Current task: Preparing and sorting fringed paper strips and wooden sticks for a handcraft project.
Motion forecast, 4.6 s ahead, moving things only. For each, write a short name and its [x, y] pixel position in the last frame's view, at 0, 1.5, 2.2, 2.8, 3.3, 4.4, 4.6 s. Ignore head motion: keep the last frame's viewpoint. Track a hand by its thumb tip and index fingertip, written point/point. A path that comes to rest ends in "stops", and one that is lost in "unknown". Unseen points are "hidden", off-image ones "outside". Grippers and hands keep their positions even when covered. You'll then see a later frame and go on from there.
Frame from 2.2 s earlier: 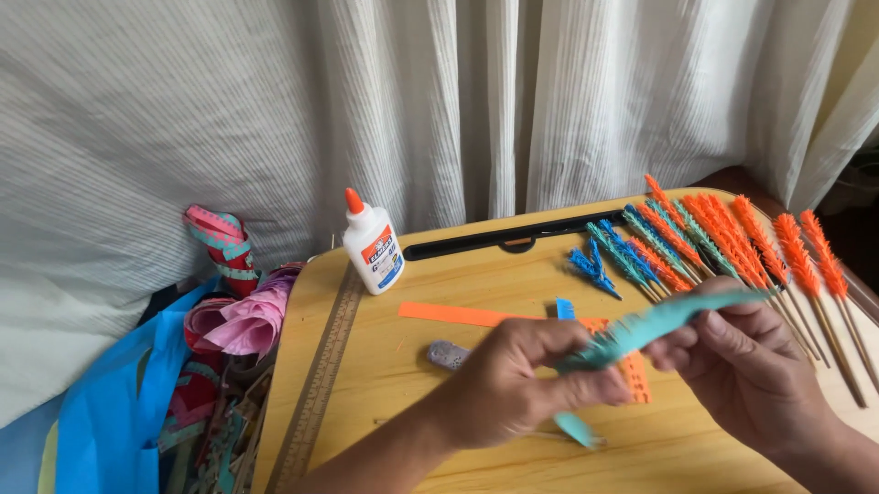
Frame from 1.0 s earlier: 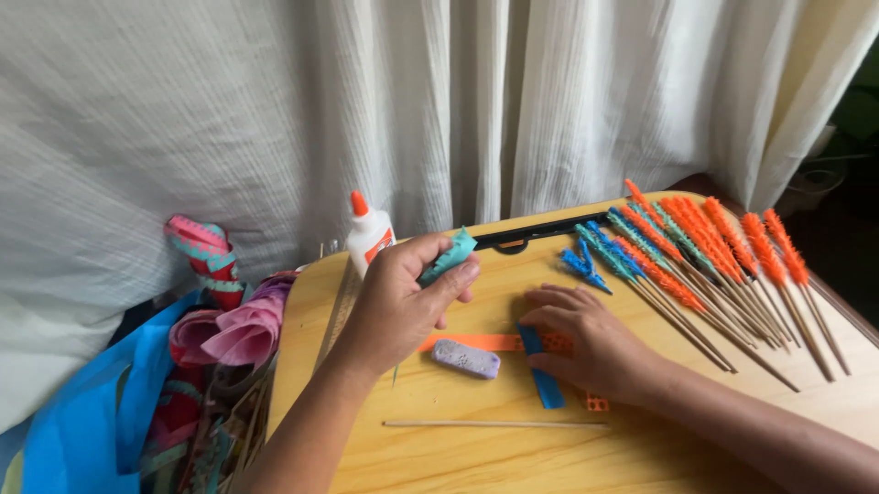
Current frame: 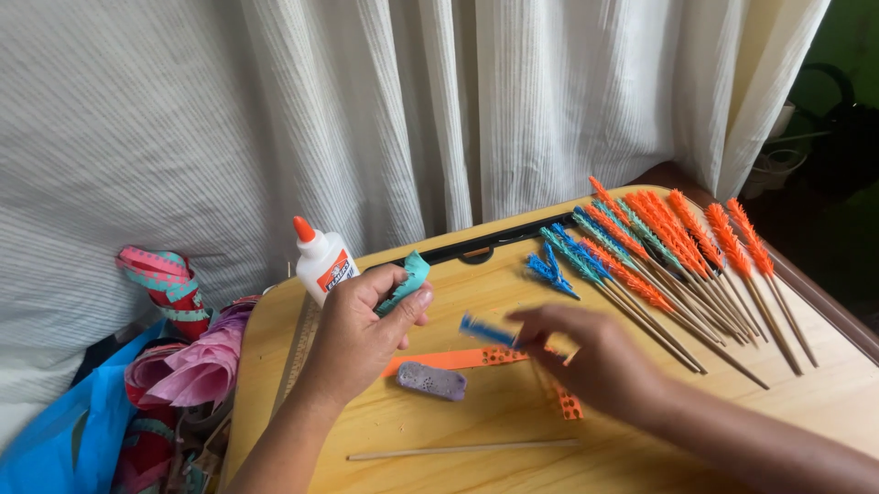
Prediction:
teal fringed paper strip: [405, 283] [417, 321] [388, 358] [388, 358] [388, 358] [428, 332] [428, 321]
short blue fringed paper strip: [494, 335] [571, 278] [563, 282] [577, 275] [570, 281] [566, 292] [566, 292]
orange paper strip with holes: [481, 357] [481, 357] [481, 357] [481, 357] [481, 357] [500, 378] [513, 386]
lavender eraser block: [431, 380] [431, 380] [431, 380] [421, 375] [451, 387] [413, 326] [413, 319]
left hand: [428, 292]/[425, 308] [415, 341]/[413, 333] [495, 484]/[484, 450] [494, 452]/[480, 445] [458, 368]/[445, 362] [436, 361]/[412, 337] [420, 332]/[426, 323]
right hand: [528, 347]/[515, 328] [592, 291]/[588, 269] [591, 304]/[584, 260] [600, 298]/[595, 262] [586, 309]/[574, 290] [587, 369]/[594, 386] [603, 371]/[624, 383]

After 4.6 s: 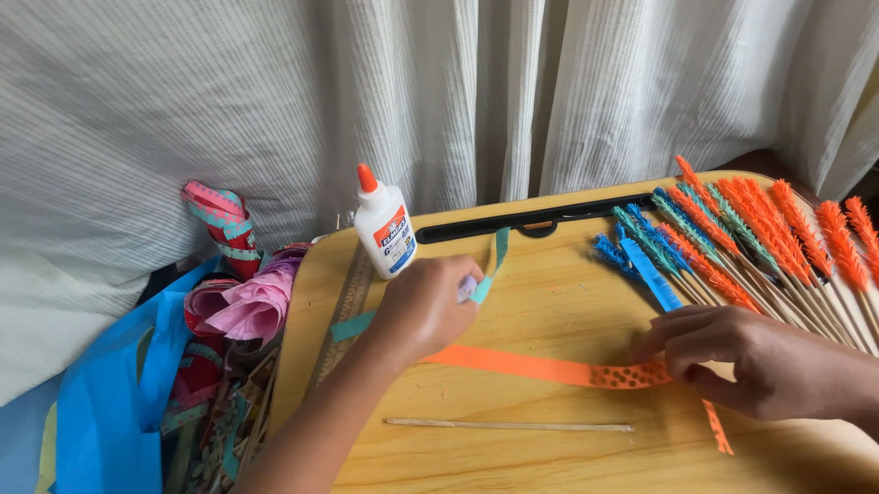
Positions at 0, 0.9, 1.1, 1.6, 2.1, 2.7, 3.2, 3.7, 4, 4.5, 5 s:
teal fringed paper strip: [481, 291] [442, 287] [417, 282] [402, 288] [405, 283] [421, 290] [431, 290] [480, 313] [453, 341] [478, 343] [487, 371]
orange paper strip with holes: [588, 375] [527, 428] [527, 428] [527, 428] [527, 428] [527, 428] [527, 428] outside [579, 480] [760, 398] [760, 398]
lavender eraser block: [467, 287] [411, 238] [384, 226] [377, 220] [385, 221] [402, 225] [411, 225] [432, 251] [468, 296] [478, 295] [492, 327]
bare wooden stick: [508, 425] [508, 425] [508, 425] [508, 425] [508, 425] [508, 425] [508, 425] outside outside outside outside
left hand: [471, 301]/[478, 292] [456, 242]/[461, 218] [430, 229]/[433, 205] [414, 223]/[417, 200] [418, 222]/[420, 201] [434, 226]/[436, 208] [446, 230]/[451, 213] [487, 267]/[491, 245] [475, 315]/[492, 304] [485, 320]/[490, 300] [506, 354]/[496, 330]
right hand: [673, 370]/[695, 387] [495, 368]/[471, 294] [513, 339]/[467, 297] [481, 326]/[448, 274] [455, 388]/[410, 348] [525, 313]/[483, 271] [512, 421]/[461, 333] outside/[510, 462] outside/[518, 452] [552, 375]/[521, 314] [538, 397]/[515, 327]

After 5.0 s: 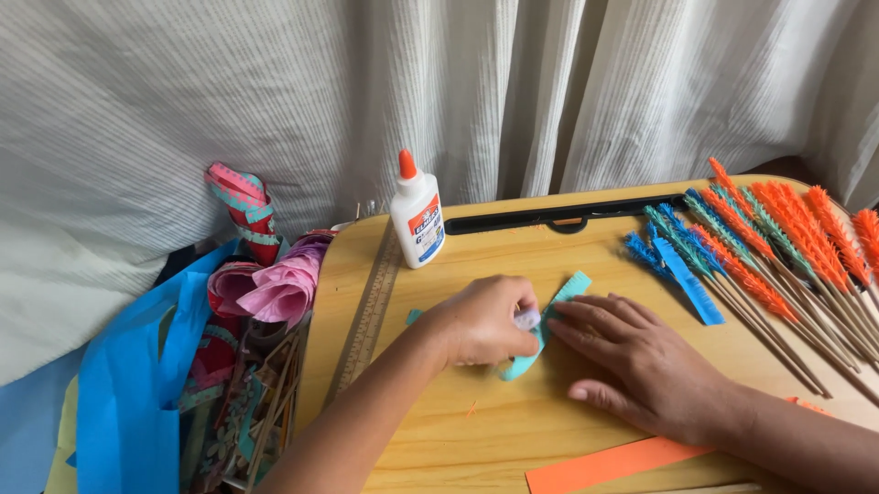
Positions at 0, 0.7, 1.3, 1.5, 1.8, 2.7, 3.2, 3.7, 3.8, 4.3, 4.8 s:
teal fringed paper strip: [519, 364] [517, 374] [513, 383] stops
lavender eraser block: [526, 320] [527, 279] [541, 282] [551, 295] [553, 302] [547, 315] [535, 301] [526, 287] [532, 294] [523, 302] [533, 313]
left hand: [540, 347]/[528, 324] [523, 290]/[527, 273] [538, 301]/[524, 303] [548, 312]/[531, 313] [550, 311]/[527, 319] [535, 318]/[515, 323] [543, 302]/[505, 316] [514, 285]/[512, 299] [536, 290]/[509, 304] [547, 311]/[512, 314] [543, 314]/[526, 309]
right hand: [572, 391]/[547, 322] [572, 411]/[550, 339] [570, 421]/[548, 342] [570, 422]/[549, 341] [569, 423]/[559, 323] [570, 422]/[558, 324] [571, 421]/[559, 328] [570, 422]/[551, 333] stops

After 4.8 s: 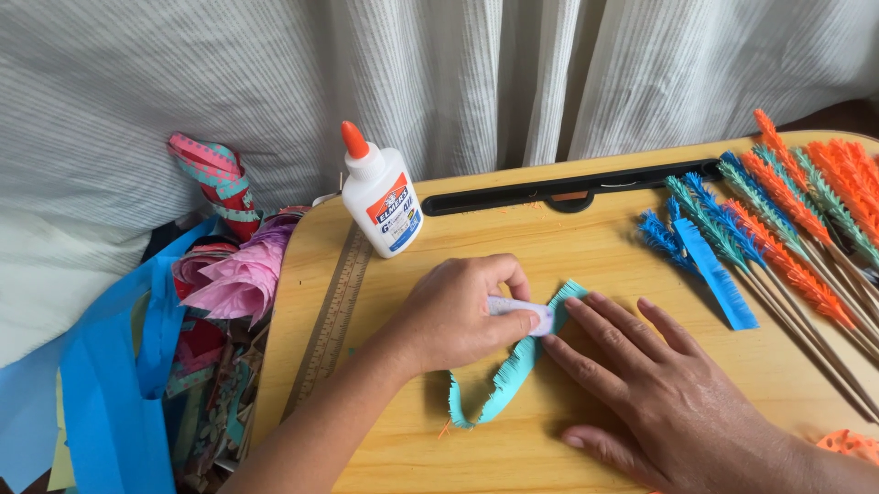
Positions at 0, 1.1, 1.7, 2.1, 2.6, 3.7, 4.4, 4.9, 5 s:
teal fringed paper strip: [496, 398] [501, 379] stops
lavender eraser block: [522, 314] [495, 271] [515, 290] [521, 298] [509, 280] [532, 290] [536, 293] [533, 277] [531, 277]
left hand: [533, 316]/[514, 309] [522, 284]/[499, 284] [540, 307]/[526, 302] [545, 316]/[533, 308] [535, 298]/[519, 297] [556, 311]/[537, 300] [563, 306]/[548, 295] [559, 292]/[541, 286] [563, 296]/[544, 288]
right hand: [561, 440]/[542, 337] [566, 452]/[548, 347] [564, 465]/[544, 351] [564, 464]/[543, 350] [564, 464]/[545, 351] outside/[543, 364] outside/[538, 365] stops

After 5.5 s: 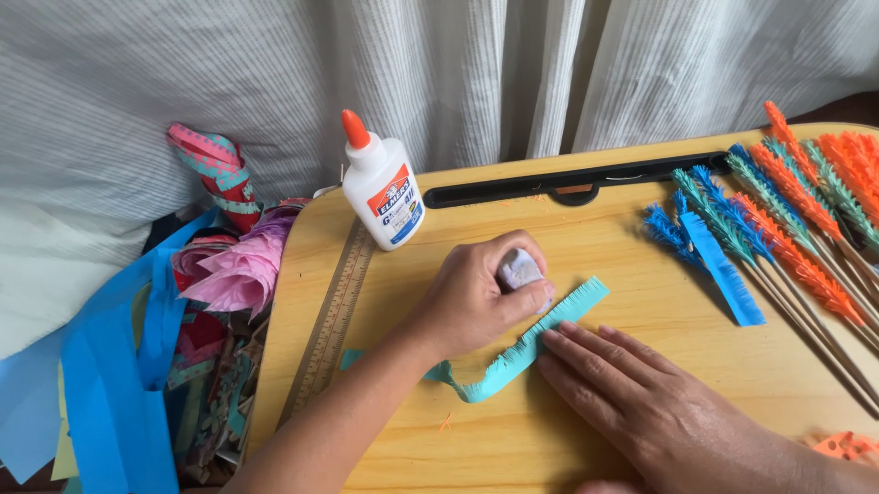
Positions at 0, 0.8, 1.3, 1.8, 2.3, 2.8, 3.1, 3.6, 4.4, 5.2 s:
lavender eraser block: [523, 276] [529, 288] [516, 282] [525, 292] [527, 292] [508, 275] [532, 293] stops
left hand: [549, 289]/[535, 287] [548, 303]/[536, 297] [547, 305]/[531, 303] [536, 304]/[521, 300] [550, 303]/[537, 298] [537, 288]/[526, 285] [556, 315]/[543, 308] [548, 312]/[534, 307] [536, 313]/[519, 309] [550, 308]/[536, 302]

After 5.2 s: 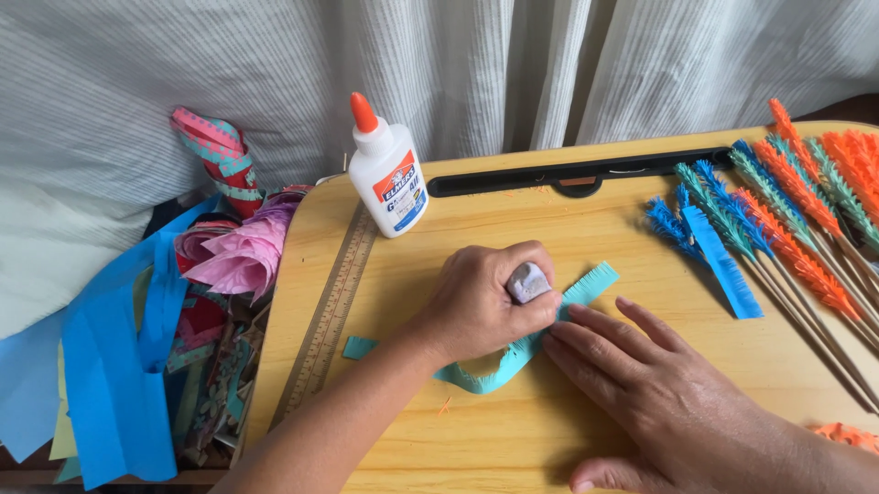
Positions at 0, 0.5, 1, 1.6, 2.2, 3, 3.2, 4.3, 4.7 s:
lavender eraser block: [529, 284] [501, 258] [516, 275] [528, 291] [527, 287] [527, 286] [529, 281] [533, 273] [517, 274]
left hand: [550, 295]/[537, 289] [530, 266]/[516, 266] [544, 290]/[529, 289] [552, 301]/[537, 296] [548, 296]/[534, 292] [551, 296]/[535, 292] [556, 295]/[541, 288] [565, 288]/[551, 281] [550, 287]/[534, 283]
right hand: [568, 489]/[544, 338] [568, 487]/[550, 339] [583, 493]/[542, 357] outside/[542, 356] outside/[542, 357] outside/[542, 357] outside/[541, 357] outside/[541, 356] outside/[542, 359]

